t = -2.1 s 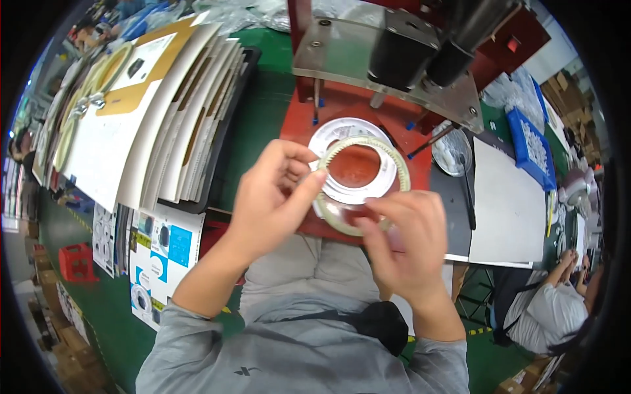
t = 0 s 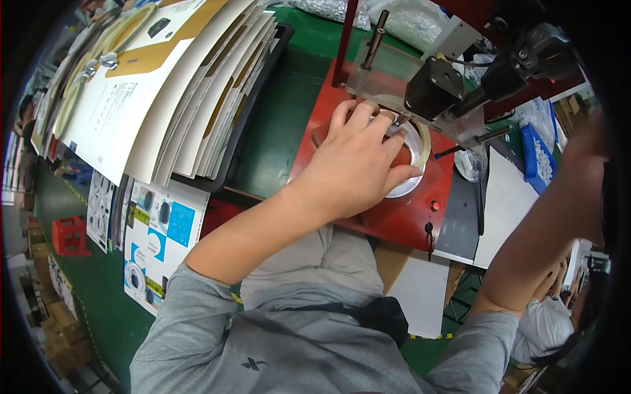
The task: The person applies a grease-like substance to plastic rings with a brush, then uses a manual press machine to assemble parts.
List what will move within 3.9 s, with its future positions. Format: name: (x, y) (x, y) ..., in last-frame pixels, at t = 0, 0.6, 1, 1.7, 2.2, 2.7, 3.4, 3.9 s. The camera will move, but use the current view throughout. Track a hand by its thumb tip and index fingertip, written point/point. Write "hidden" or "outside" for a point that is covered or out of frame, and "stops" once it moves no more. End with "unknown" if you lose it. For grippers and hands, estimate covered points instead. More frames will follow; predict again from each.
left hand: (406, 172)/(399, 136) (302, 154)/(296, 132) (298, 160)/(295, 142) (340, 166)/(344, 156) (372, 184)/(375, 176) (351, 180)/(355, 174) (339, 199)/(357, 182) (338, 196)/(357, 173)

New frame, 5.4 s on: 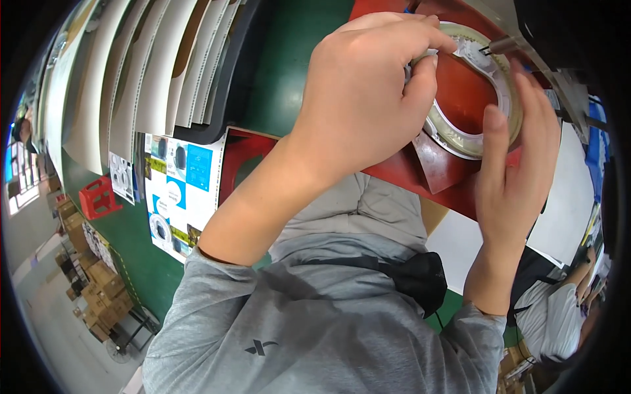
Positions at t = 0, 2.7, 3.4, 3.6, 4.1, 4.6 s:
yellowish toothed ring with metal clasp: (468, 91) (570, 219) (581, 227) stops
white plastic ring housing: (463, 97) (568, 219) (581, 227) stops
white plastic ring housing: (160, 230) (160, 230) (160, 230) (160, 230) (162, 227) (132, 309)
left hand: (426, 55)/(443, 46) (425, 278)/(435, 268) (225, 159)/(224, 160) (190, 192)/(173, 193) (176, 217)/(164, 217) (180, 226)/(180, 185)
right hand: (490, 108)/(506, 69) (569, 237)/(563, 226) (454, 258)/(451, 250) (392, 236)/(397, 239) (358, 218)/(363, 222) (338, 234)/(338, 231)

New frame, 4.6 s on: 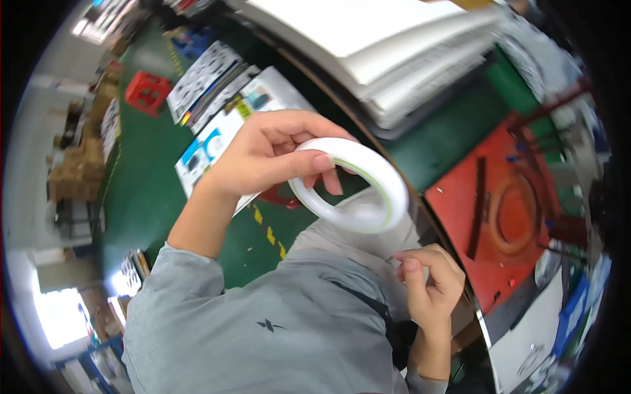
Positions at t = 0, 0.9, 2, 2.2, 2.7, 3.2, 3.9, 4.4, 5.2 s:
white plastic ring housing: (348, 184) (516, 217) stops
yellowish toothed ring with metal clasp: hidden hidden (509, 261) (531, 274) (539, 309) (492, 301) (484, 298) (485, 305) (532, 315)
black grease brush: (540, 304) (540, 304) (540, 304) (540, 304) (540, 304) (529, 297) (549, 270) (546, 289) (514, 298)
left hand: (327, 169)/(345, 143) (484, 136)/(532, 138) (450, 173)/(499, 152) (442, 218)/(481, 194) (431, 273)/(453, 256) (428, 266)/(446, 252) (426, 260)/(443, 246) (428, 263)/(449, 253) (482, 246)/(519, 249)
right hand: (405, 258)/(404, 256) (458, 250)/(499, 223) (489, 287)/(479, 245) (511, 281)/(492, 267) (490, 307)/(506, 300) (521, 305)/(526, 309) (545, 287)/(545, 285) (543, 302)/(540, 299) (512, 328)/(522, 314)

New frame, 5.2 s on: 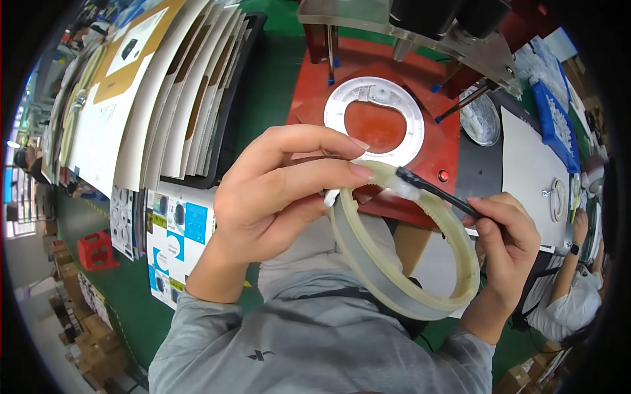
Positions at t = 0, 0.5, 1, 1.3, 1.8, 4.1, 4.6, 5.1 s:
yellowish toothed ring with metal clasp: (404, 239) (377, 252) (388, 256) (377, 238) (365, 187) (381, 103) stops
black grease brush: (444, 195) (447, 214) (448, 289) (511, 146) (498, 150) (481, 158) stops
manual press lever and head with clear plate: (424, 15) (424, 15) (424, 15) (424, 15) (424, 15) hidden (404, 37) (403, 38)
left hand: (325, 198)/(355, 168) (318, 220)/(316, 188) (340, 257)/(365, 259) (304, 225)/(328, 208) (305, 183)/(313, 154) (408, 146)/(387, 111) (404, 145)/(383, 113) (324, 131)/(327, 109)
right hand: (476, 220)/(472, 200) (503, 258)/(502, 222) (491, 295)/(492, 277) (520, 175)/(516, 163) (506, 169)/(507, 161) unknown

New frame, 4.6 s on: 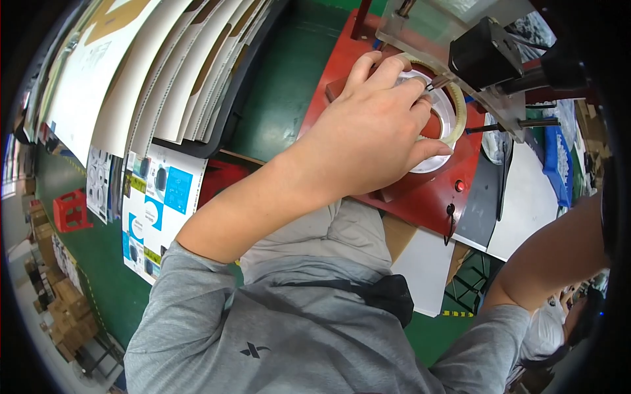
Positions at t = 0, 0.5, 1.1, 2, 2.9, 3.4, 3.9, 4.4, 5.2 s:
yellowish toothed ring with metal clasp: (424, 102) (424, 101) (424, 101) (421, 103) (420, 103) (421, 104) (422, 103) (419, 114) (418, 117)
left hand: (436, 150)/(422, 112) (361, 116)/(370, 93) (311, 119)/(309, 99) (387, 153)/(394, 145) (374, 147)/(374, 138) (362, 158)/(375, 146) (364, 166)/(388, 146) (353, 167)/(381, 140) (387, 106)/(393, 86)
right hand: (590, 169)/(591, 144) (560, 213)/(570, 187) (453, 216)/(463, 185) (435, 153)/(433, 134) (424, 152)/(425, 133) (429, 153)/(429, 133) (432, 152)/(433, 136) (416, 163)/(417, 144) (409, 164)/(409, 143)

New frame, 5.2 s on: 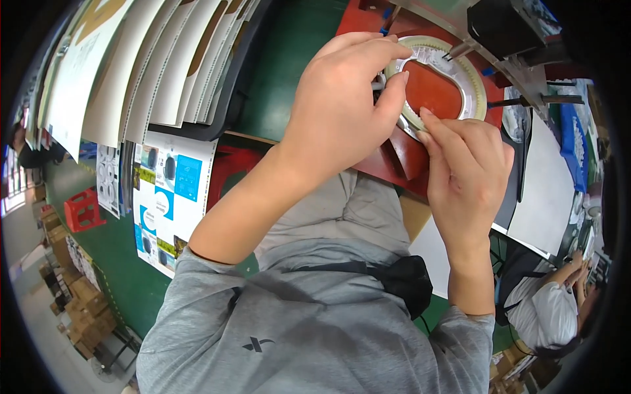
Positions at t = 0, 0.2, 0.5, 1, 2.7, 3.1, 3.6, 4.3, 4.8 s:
white plastic ring housing: (432, 96) (432, 96) (432, 96) (432, 96) (466, 204) (506, 212) (556, 205) (579, 268) hidden
yellowish toothed ring with metal clasp: (437, 89) (437, 90) (433, 86) (427, 87) (515, 297) (515, 222) (557, 206) (579, 268) hidden
blue and white printed card sheet: (172, 200) (172, 200) (172, 200) (172, 200) (172, 200) (172, 200) (172, 200) (165, 195) (139, 249)
left hand: (403, 77)/(408, 55) (400, 72)/(407, 52) (399, 65)/(411, 54) (398, 61)/(409, 61) (394, 234)/(400, 185) (433, 242)/(445, 219) (261, 176)/(258, 176) (201, 201)/(185, 190) (141, 244)/(134, 233)
right hand: (429, 139)/(429, 116) (426, 140)/(428, 117) (430, 140)/(429, 113) (443, 95)/(464, 65) unknown

